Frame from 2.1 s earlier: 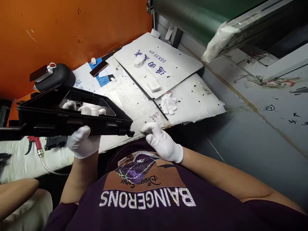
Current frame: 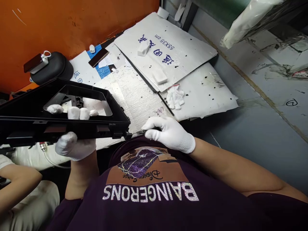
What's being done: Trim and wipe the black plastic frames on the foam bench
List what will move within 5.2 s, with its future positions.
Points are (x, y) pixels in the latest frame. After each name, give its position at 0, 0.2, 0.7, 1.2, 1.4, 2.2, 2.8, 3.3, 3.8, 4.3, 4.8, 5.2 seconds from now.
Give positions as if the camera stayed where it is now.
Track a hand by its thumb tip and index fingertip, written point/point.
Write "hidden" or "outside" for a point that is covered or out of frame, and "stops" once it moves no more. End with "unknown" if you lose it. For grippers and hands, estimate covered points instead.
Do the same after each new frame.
black plastic frame: (65, 114) (65, 114) (64, 114) (63, 114) (61, 113) (61, 113) (102, 107) (119, 104) (116, 105) (113, 104) stops
black trimming knife: (138, 134) (135, 135) (134, 134) (136, 134) (135, 135) (127, 134) (143, 129) (167, 103) (158, 108) (154, 121) (150, 127) (149, 128)
left hand: (73, 128)/(54, 116) (67, 128)/(50, 117) (74, 131)/(52, 117) (67, 132)/(52, 115) (63, 132)/(52, 115) (67, 132)/(56, 109) unknown
right hand: (141, 133)/(142, 135) (138, 134)/(140, 136) (135, 134)/(138, 137) (136, 138)/(141, 134) (136, 139)/(140, 135) (129, 137)/(133, 134) (138, 128)/(142, 135) (155, 104)/(153, 99) (148, 106)/(146, 111) (156, 121)/(157, 119) (152, 132)/(156, 131) (150, 133)/(158, 134)

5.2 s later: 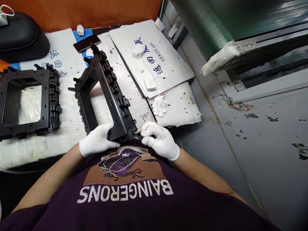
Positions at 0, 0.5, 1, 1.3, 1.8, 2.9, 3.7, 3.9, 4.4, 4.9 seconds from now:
black plastic frame: (103, 100) (102, 101) (104, 101) (103, 102) (94, 94) (107, 98) (105, 99) (94, 100) (99, 104) hidden
black trimming knife: (139, 133) (138, 136) (136, 140) (146, 132) (148, 129) (152, 143) (152, 126) (150, 116) (141, 113) (141, 113)
white sponge block: (150, 82) (150, 82) (150, 82) (150, 82) (150, 82) (150, 82) (150, 82) (150, 82) (150, 82) (145, 69)
left hand: (119, 143)/(118, 133) (118, 145)/(118, 134) (117, 149)/(116, 136) (118, 146)/(121, 132) (118, 141)/(121, 129) (129, 153)/(129, 141) (123, 145)/(125, 131) (117, 134)/(119, 122) (112, 132)/(116, 123) unknown
right hand: (140, 139)/(146, 140) (138, 140)/(143, 144) (138, 147)/(142, 145) (136, 132)/(142, 133) (149, 127)/(147, 128) (155, 149)/(154, 145) (151, 127)/(150, 126) (144, 117)/(144, 114) (150, 97)/(148, 99) (136, 73)/(139, 73)

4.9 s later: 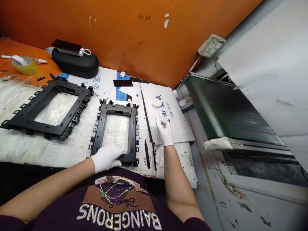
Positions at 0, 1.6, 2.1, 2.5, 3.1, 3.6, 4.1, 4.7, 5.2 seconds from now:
white sponge block: (163, 121) (125, 123) (126, 123) (125, 108) (105, 107) (125, 111) (127, 111) (120, 109) (123, 111)
right hand: (155, 120)/(156, 120) (126, 128)/(124, 123) (126, 128)/(125, 122) (127, 112)/(125, 111) (107, 113)/(104, 112) (130, 114)/(125, 114) (128, 113)/(124, 114) (123, 113)/(122, 114) (124, 114)/(123, 115)

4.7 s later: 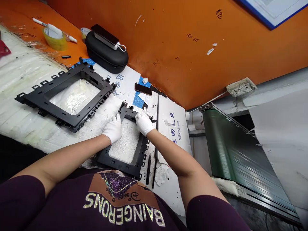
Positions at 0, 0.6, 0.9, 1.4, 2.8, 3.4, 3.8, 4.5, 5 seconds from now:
white sponge block: (137, 116) (139, 118) (135, 116) (134, 115) (123, 109) (109, 157) (106, 154) (109, 156) (107, 153)
left hand: (118, 129)/(117, 114) (119, 128)/(117, 114) (119, 127)/(117, 114) (116, 142)/(107, 125) (112, 144)/(109, 127) (107, 166)/(103, 139) (107, 164)/(105, 140) (107, 164)/(102, 140) (107, 160)/(100, 138)
right hand: (139, 120)/(136, 120) (139, 121)/(136, 121) (138, 121)/(134, 121) (138, 115)/(134, 113) (123, 115)/(121, 113) (110, 169)/(105, 161) (105, 165)/(101, 162) (107, 162)/(104, 159) (107, 164)/(103, 156)

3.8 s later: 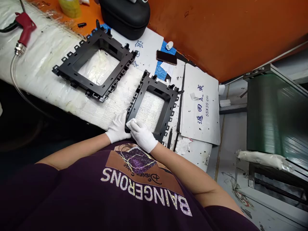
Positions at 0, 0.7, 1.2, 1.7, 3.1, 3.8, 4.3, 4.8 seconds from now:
white sponge block: (130, 123) (133, 125) (132, 122) (158, 138) (185, 100) (174, 96) (174, 92) (162, 85)
left hand: (131, 132)/(128, 112) (131, 132)/(125, 111) (131, 129)/(124, 110) (145, 138)/(142, 128) (147, 141)/(144, 130) (151, 138)/(147, 131) (139, 109)/(131, 96) (136, 111)/(132, 98)
right hand: (131, 131)/(127, 129) (132, 130)/(129, 128) (132, 131)/(128, 125) (158, 144)/(155, 136) (187, 104)/(182, 99) (173, 101)/(169, 99) (174, 100)/(170, 93) (164, 92)/(157, 87)

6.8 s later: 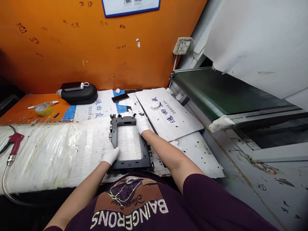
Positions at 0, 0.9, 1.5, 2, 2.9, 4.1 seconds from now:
white sponge block: hidden (113, 121) (113, 125) (116, 153) (114, 142) (115, 162)
left hand: (115, 146)/(116, 139) (120, 147)/(111, 139) (126, 169)/(115, 149) (121, 161)/(113, 150) (125, 165)/(112, 150) (123, 165)/(110, 149)

